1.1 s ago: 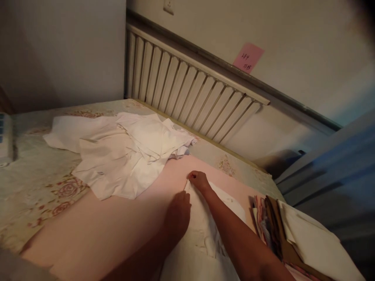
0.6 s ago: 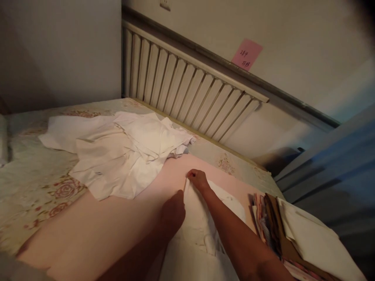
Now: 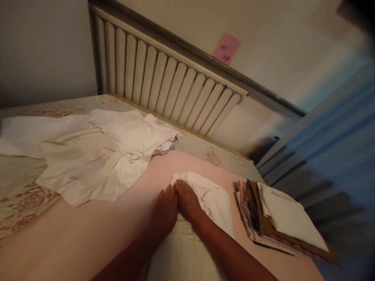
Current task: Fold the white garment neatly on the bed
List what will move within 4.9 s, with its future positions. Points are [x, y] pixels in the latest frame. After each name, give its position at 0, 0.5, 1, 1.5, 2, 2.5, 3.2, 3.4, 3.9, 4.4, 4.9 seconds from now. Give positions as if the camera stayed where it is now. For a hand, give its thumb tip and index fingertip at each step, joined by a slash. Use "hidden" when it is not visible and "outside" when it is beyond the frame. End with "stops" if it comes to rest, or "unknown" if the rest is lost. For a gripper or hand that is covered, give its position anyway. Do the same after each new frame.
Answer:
left hand: [174, 202]/[179, 191] [174, 205]/[179, 196] [173, 211]/[178, 200] stops
right hand: [178, 193]/[174, 185] [180, 194]/[176, 187] [181, 196]/[176, 187] [181, 196]/[176, 187] [182, 196]/[176, 187] [181, 196]/[176, 187] [182, 196]/[176, 187] [182, 197]/[176, 187] [196, 195]/[192, 184] [212, 205]/[213, 196] [207, 203]/[208, 200]

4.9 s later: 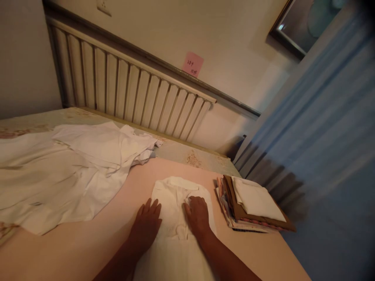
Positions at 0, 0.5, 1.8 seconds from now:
white garment, partly folded: [177, 231] [176, 232] [185, 244]
left hand: [157, 218]/[161, 206] [157, 218]/[161, 206] [169, 228]/[171, 216]
right hand: [189, 204]/[189, 201] [189, 206]/[186, 209] [207, 246]/[203, 231]

